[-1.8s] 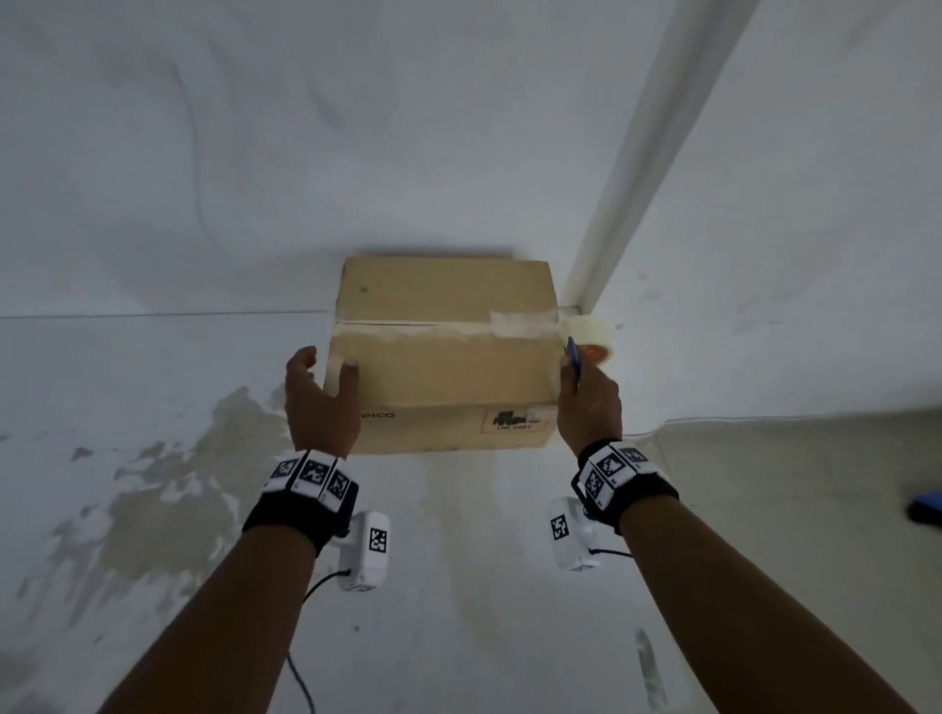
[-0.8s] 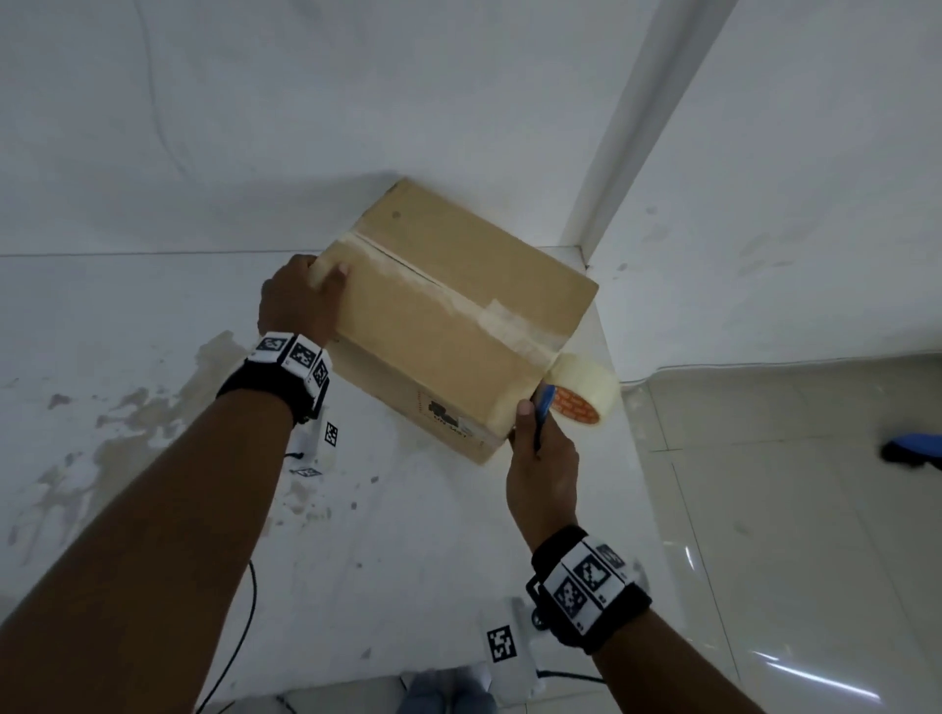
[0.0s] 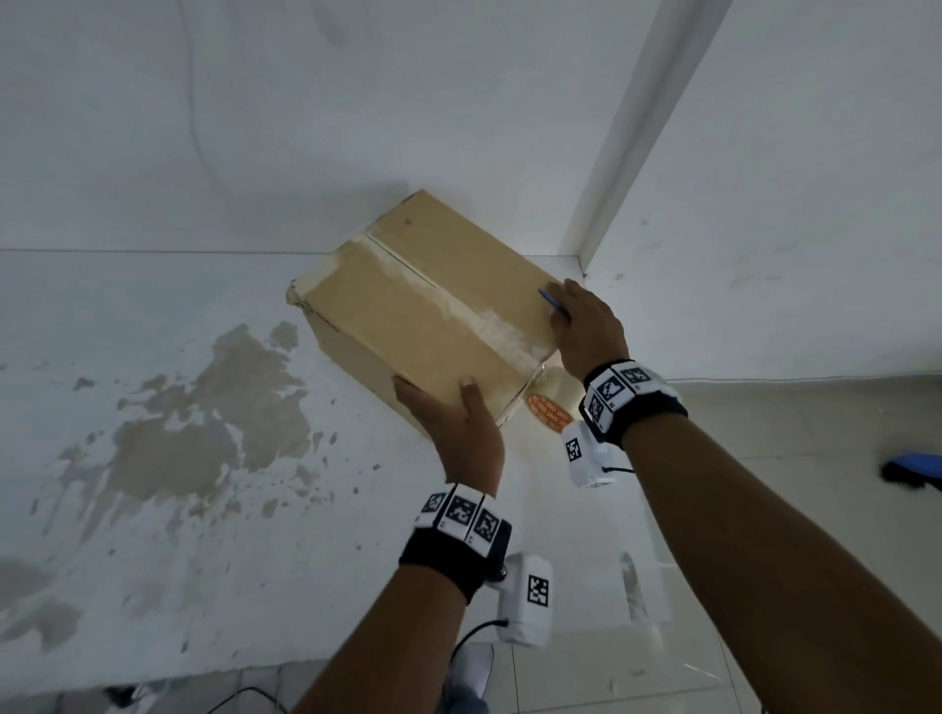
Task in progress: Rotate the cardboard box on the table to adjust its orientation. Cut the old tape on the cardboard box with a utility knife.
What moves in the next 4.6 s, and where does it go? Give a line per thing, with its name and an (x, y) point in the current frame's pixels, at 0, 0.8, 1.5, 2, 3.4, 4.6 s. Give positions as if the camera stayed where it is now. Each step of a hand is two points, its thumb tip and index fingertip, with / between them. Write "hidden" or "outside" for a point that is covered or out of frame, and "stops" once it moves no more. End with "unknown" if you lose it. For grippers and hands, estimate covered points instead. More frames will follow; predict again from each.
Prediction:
brown cardboard box: (430, 312) (453, 312) stops
roll of masking tape: (552, 400) (452, 453) (452, 453) hidden (458, 465) (445, 477)
blue utility knife: (555, 303) (537, 384) (466, 428) (452, 425) (491, 401) (512, 447)
left hand: (466, 382)/(399, 376) (396, 316)/(360, 303) (393, 319)/(357, 305) (394, 319)/(358, 304) (452, 427)/(478, 460) (432, 439)/(462, 466)
right hand: (558, 311)/(552, 291) (529, 382)/(525, 354) (470, 426)/(445, 398) (455, 428)/(443, 407) (502, 397)/(497, 392) (523, 440)/(509, 426)

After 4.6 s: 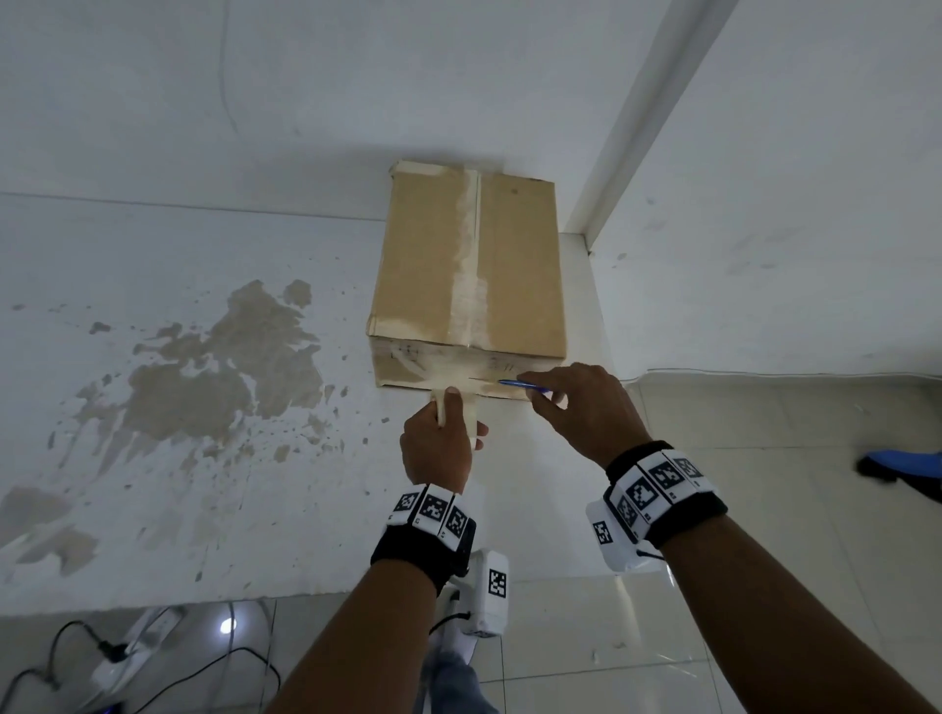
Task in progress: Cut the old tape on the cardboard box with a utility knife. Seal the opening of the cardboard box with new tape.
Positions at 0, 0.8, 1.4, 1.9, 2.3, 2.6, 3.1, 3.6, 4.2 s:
roll of masking tape: (459, 418) (449, 422) (477, 442) (479, 437) (466, 418) (456, 413) (453, 411) stops
blue utility knife: (527, 386) (474, 384) (609, 487) (594, 495) (585, 503) stops
left hand: (446, 386)/(472, 415) (439, 391)/(466, 420) (465, 403)/(490, 443) (466, 402)/(497, 438) (450, 386)/(485, 430) (440, 386)/(471, 420) (438, 383)/(469, 416) (438, 379)/(469, 413) (435, 377)/(465, 409)
right hand: (533, 389)/(519, 377) (494, 398)/(467, 363) (607, 477)/(602, 477) (593, 470)/(590, 466) (486, 348)/(486, 305) (470, 345)/(465, 301) (467, 352)/(466, 306) (467, 355)/(464, 307) (472, 371)/(464, 308)

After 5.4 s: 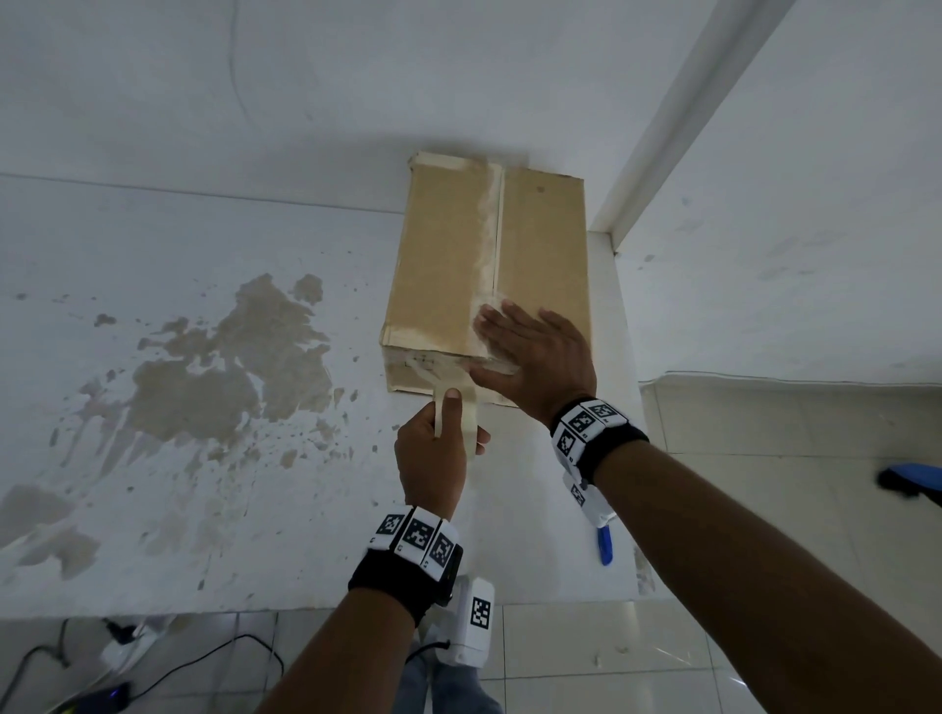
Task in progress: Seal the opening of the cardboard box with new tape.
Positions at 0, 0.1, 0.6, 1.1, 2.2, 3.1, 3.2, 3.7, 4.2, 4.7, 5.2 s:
right hand: (468, 362)/(480, 319) (468, 366)/(481, 321) (471, 371)/(481, 321) (485, 368)/(481, 319) (492, 363)/(483, 316) (497, 361)/(484, 319) (494, 362)/(486, 320) (493, 369)/(485, 323) (483, 363)/(485, 315) stops

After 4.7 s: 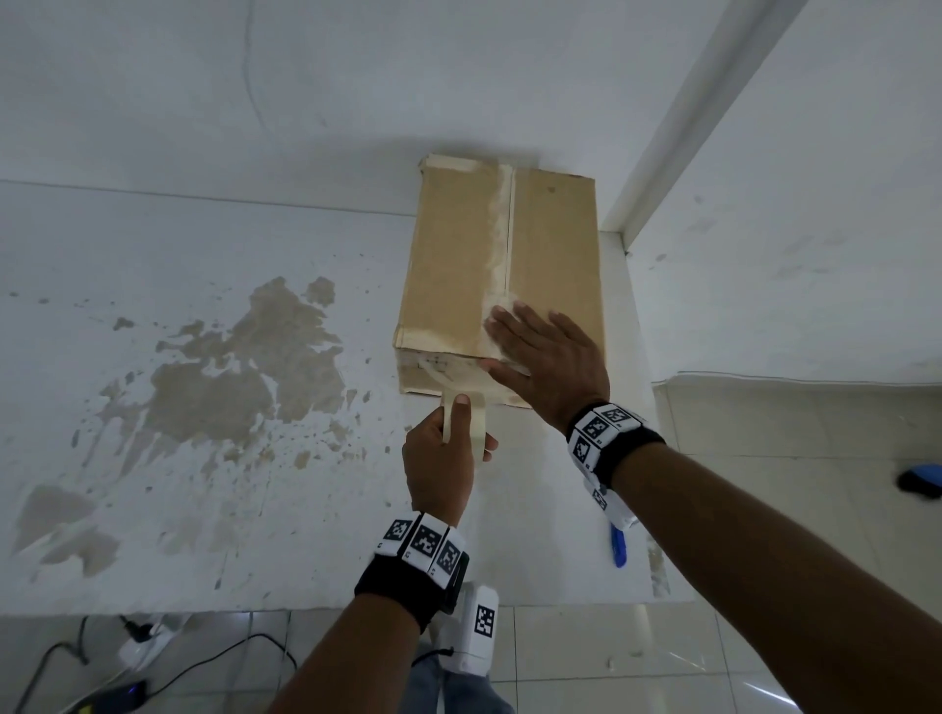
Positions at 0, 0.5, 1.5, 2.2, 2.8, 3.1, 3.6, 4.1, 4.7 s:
roll of masking tape: (465, 424) (463, 419) (474, 398) (514, 327) (509, 332) (490, 321) (511, 317) (490, 306) (496, 313)
left hand: (456, 393)/(483, 425) (452, 386)/(481, 422) (462, 364)/(491, 409) (496, 304)/(534, 351) (496, 313)/(524, 354) (481, 296)/(516, 335) (515, 297)/(523, 322) (500, 274)/(506, 305) (502, 268)/(515, 290)
right hand: (489, 357)/(494, 317) (490, 360)/(495, 318) (508, 335)/(507, 311) (512, 275)/(514, 218) (507, 274)/(504, 276) (504, 266)/(502, 280) (525, 245)/(541, 247) (511, 208)/(523, 214) (492, 248)/(500, 261)

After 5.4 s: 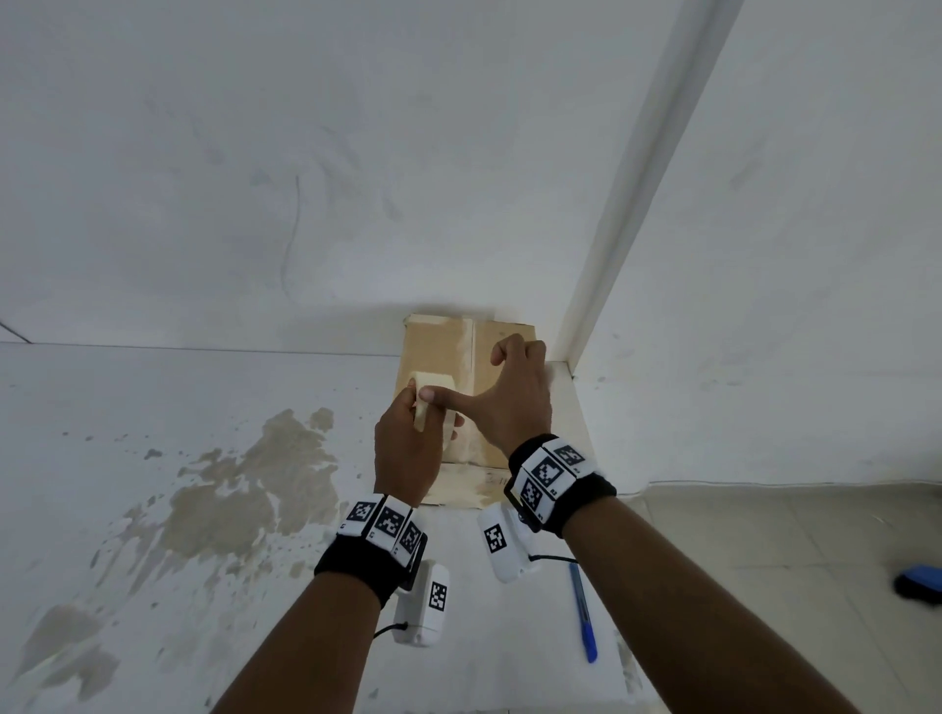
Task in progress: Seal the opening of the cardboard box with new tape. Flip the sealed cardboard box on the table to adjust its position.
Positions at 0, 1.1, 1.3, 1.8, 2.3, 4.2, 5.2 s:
brown cardboard box: (467, 409) (467, 409) (467, 409) (467, 409) (467, 409) (467, 409) (453, 393)
roll of masking tape: (433, 403) (444, 407) (454, 412) (453, 408) (430, 399) (575, 495) (575, 495)
left hand: (433, 394)/(444, 404) (449, 376)/(452, 412) (447, 395)/(459, 409) (449, 390)/(459, 408) (391, 373)/(407, 395) unknown
right hand: (424, 391)/(492, 365) (445, 367)/(450, 378) (454, 360)/(456, 370) (457, 358)/(482, 375) (458, 348)/(472, 374) unknown

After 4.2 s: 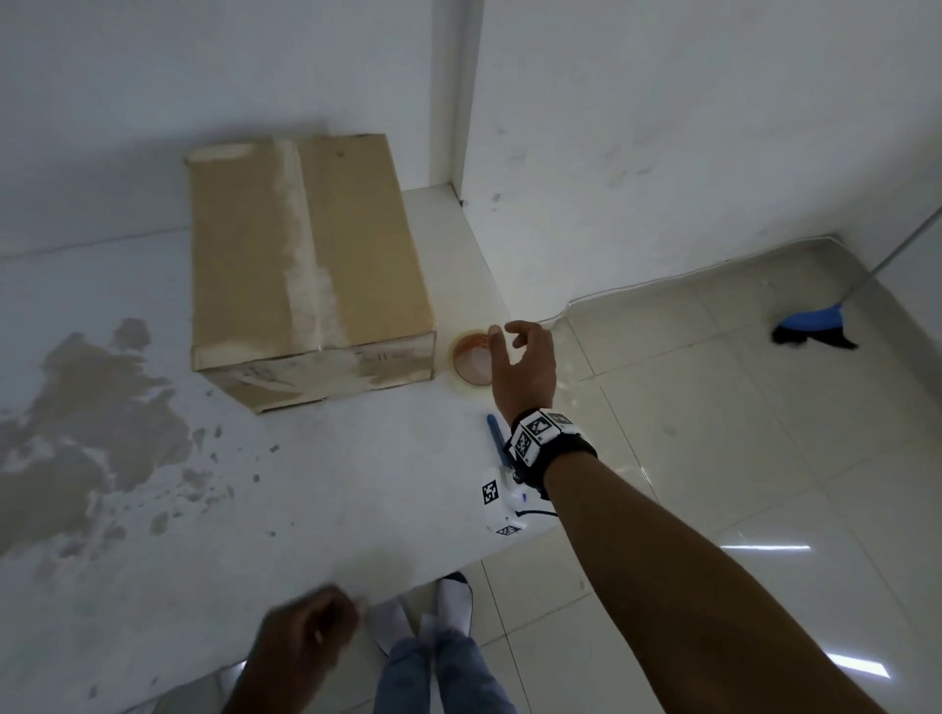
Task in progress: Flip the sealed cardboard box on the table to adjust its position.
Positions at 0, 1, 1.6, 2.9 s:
brown cardboard box: (311, 269) (280, 259) (272, 260) (267, 269)

